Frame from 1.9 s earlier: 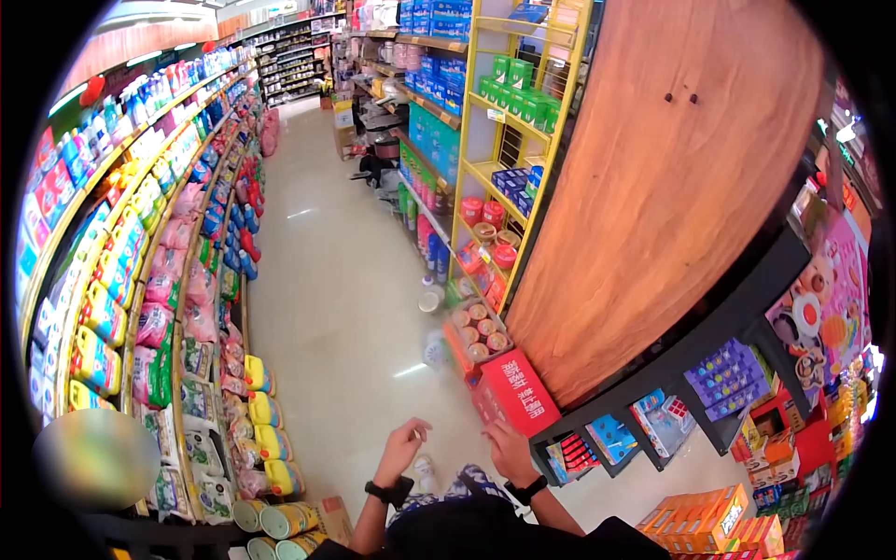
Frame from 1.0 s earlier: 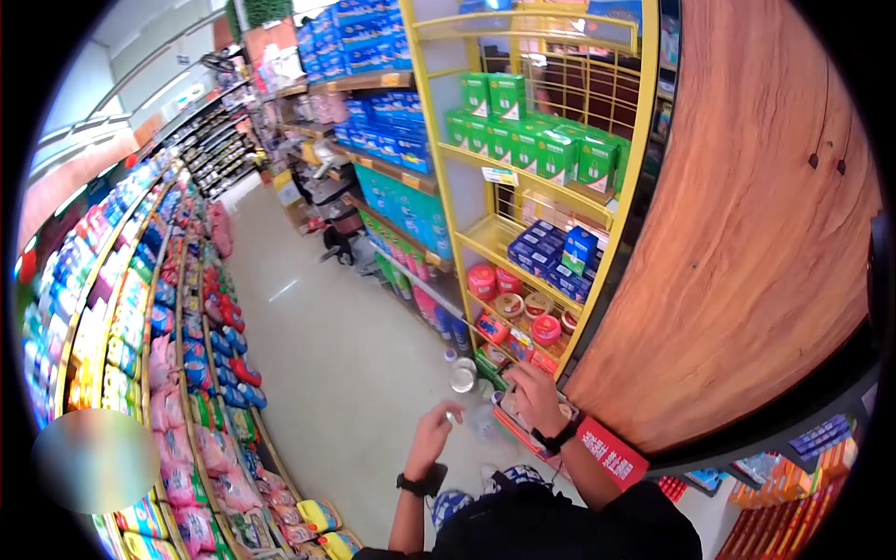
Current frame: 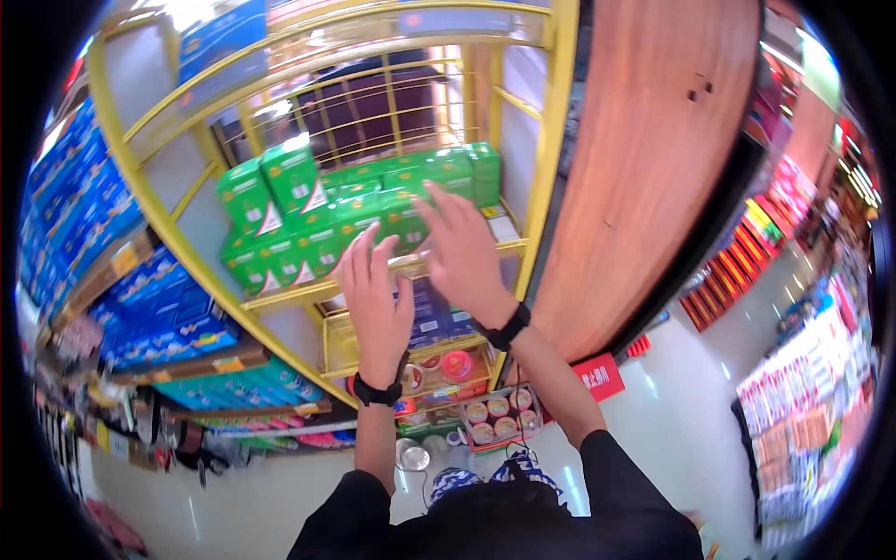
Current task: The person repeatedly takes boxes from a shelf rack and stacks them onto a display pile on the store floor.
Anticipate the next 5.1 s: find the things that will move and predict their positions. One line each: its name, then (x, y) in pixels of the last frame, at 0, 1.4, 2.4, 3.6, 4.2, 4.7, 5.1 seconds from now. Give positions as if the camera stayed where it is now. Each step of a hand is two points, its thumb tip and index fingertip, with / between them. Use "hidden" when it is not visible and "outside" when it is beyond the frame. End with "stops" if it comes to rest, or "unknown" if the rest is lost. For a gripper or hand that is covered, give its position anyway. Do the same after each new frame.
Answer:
small green box: (451, 182) (729, 452) (778, 351) (782, 270) (781, 256) (774, 241) (772, 237)
left hand: (394, 277)/(392, 240) (719, 460)/(728, 443) (773, 355)/(776, 348) (781, 271)/(781, 265) (778, 260)/(774, 257) (773, 245)/(770, 243) (771, 242)/(768, 241)
right hand: (438, 245)/(419, 204) (733, 461)/(739, 441) (778, 358)/(783, 352) (785, 277)/(785, 269) (784, 258)/(785, 254) (777, 243)/(779, 239) (775, 241)/(776, 237)

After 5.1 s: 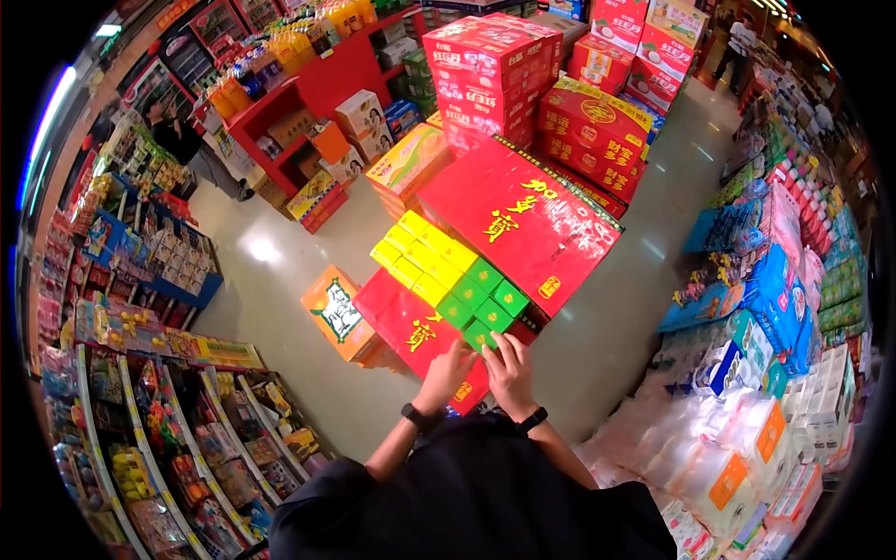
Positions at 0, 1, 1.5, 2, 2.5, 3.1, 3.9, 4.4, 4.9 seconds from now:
left hand: (476, 357)/(466, 350) (467, 357)/(468, 344) (452, 387)/(450, 375) (469, 480)/(464, 467) (441, 546)/(434, 534) outside outside outside outside
right hand: (486, 358)/(485, 346) (484, 353)/(483, 342) (485, 377)/(480, 359) (495, 461)/(488, 459) (438, 530)/(431, 530) outside outside outside outside

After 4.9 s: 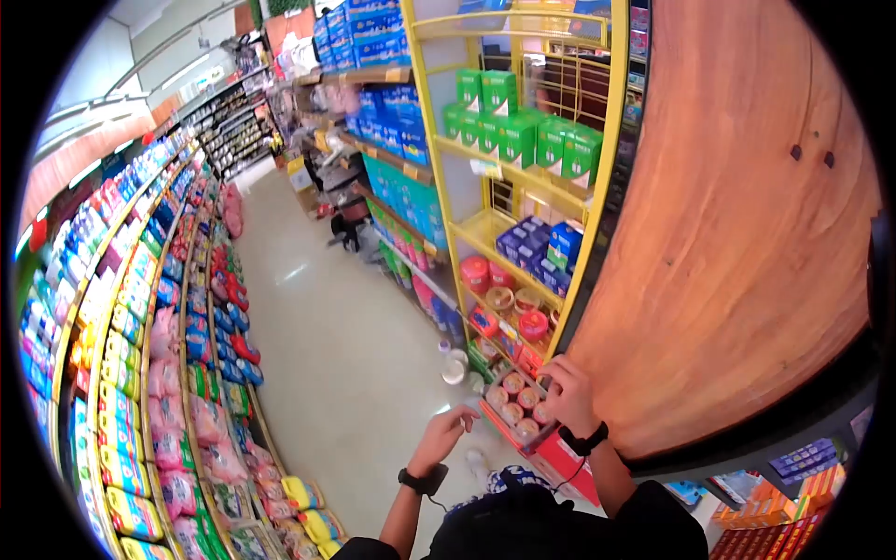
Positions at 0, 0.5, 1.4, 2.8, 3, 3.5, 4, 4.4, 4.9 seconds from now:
small green box: (518, 141) (518, 141) (497, 158) outside hidden hidden hidden hidden hidden
left hand: (459, 430)/(478, 416) (460, 243)/(478, 231) (491, 172)/(483, 140) outside unknown
right hand: (551, 385)/(542, 378) (530, 220)/(522, 203) (484, 173)/(486, 156) outside unknown

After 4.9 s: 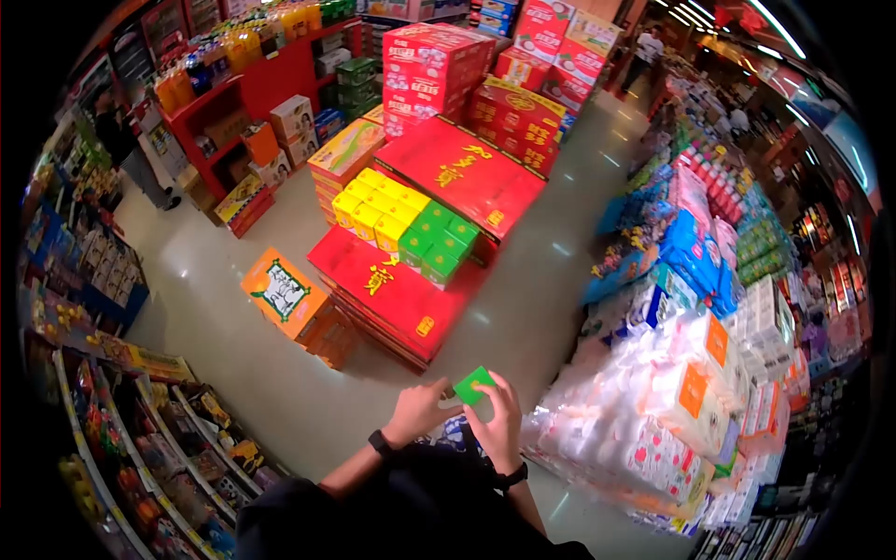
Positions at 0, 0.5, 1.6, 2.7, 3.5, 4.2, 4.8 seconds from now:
small green box: (473, 386) (478, 287) (478, 253) stops
left hand: (464, 407)/(449, 393) (471, 313)/(456, 306) (484, 300)/(475, 280) (487, 305)/(477, 294) (445, 480)/(431, 477) outside outside
right hand: (469, 406)/(478, 387) (481, 301)/(484, 282) (478, 264)/(480, 251) (485, 305)/(481, 304) (444, 487)/(439, 493) outside outside

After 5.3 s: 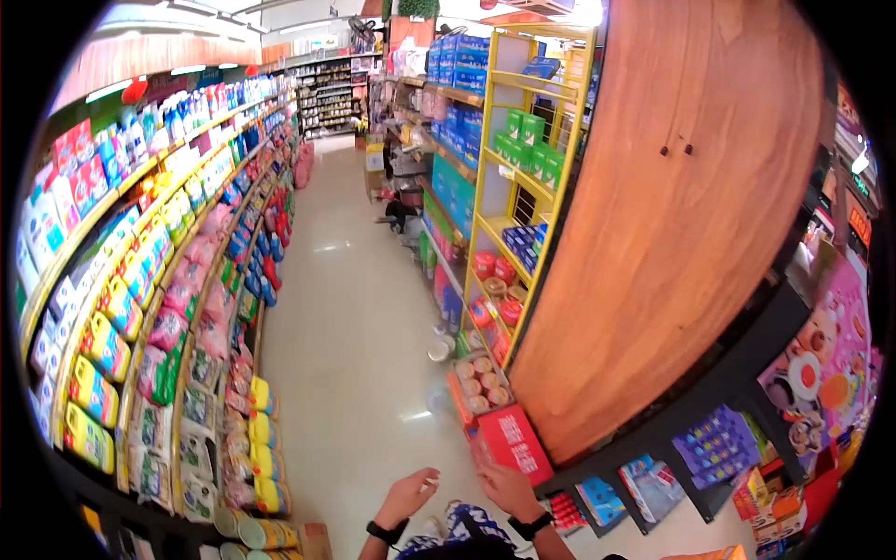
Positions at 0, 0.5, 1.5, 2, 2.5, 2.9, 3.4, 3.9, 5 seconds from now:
small green box: (553, 169) (553, 169) (553, 169) (557, 168) (518, 232) (515, 446) outside outside hidden
left hand: (437, 486)/(438, 475) (427, 363)/(429, 356) (544, 172)/(552, 160) (548, 178)/(556, 161) (510, 247)/(519, 218) (506, 451)/(536, 443) outside outside unknown
right hand: (481, 480)/(480, 474) (475, 342)/(476, 342) (547, 177)/(555, 161) (553, 183)/(558, 168) (518, 248)/(526, 236) (490, 437)/(525, 448) outside outside unknown

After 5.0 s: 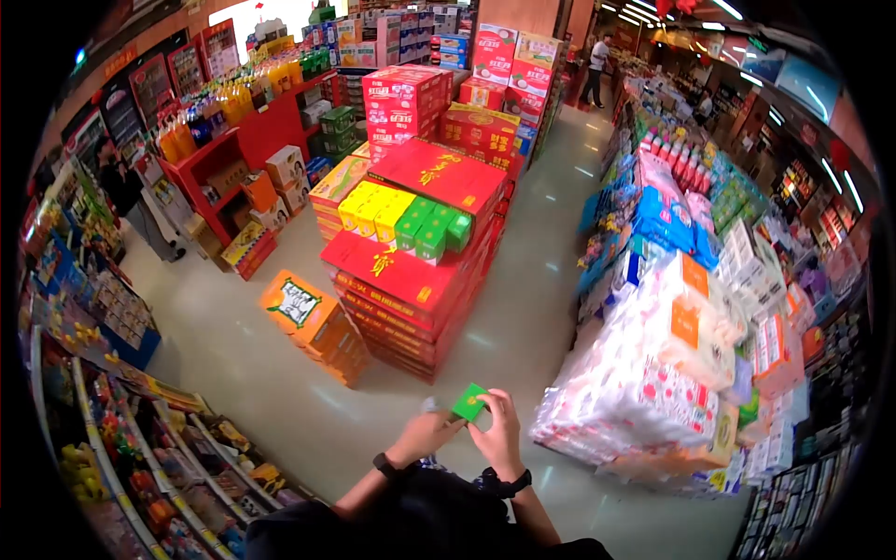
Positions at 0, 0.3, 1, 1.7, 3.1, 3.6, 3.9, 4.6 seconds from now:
small green box: (470, 403) (479, 328) (450, 253) (447, 250) (448, 250) (448, 250) (448, 250) hidden
left hand: (463, 424)/(455, 422) (472, 348)/(465, 349) (452, 266)/(442, 279) (447, 264)/(440, 266) (457, 297)/(452, 302) (401, 392)/(395, 393) (385, 508)/(380, 508) outside
right hand: (471, 419)/(481, 396) (478, 342)/(486, 317) (456, 266)/(454, 245) (453, 263)/(449, 247) (472, 288)/(469, 286) (402, 377)/(399, 379) (380, 502)/(377, 507) outside

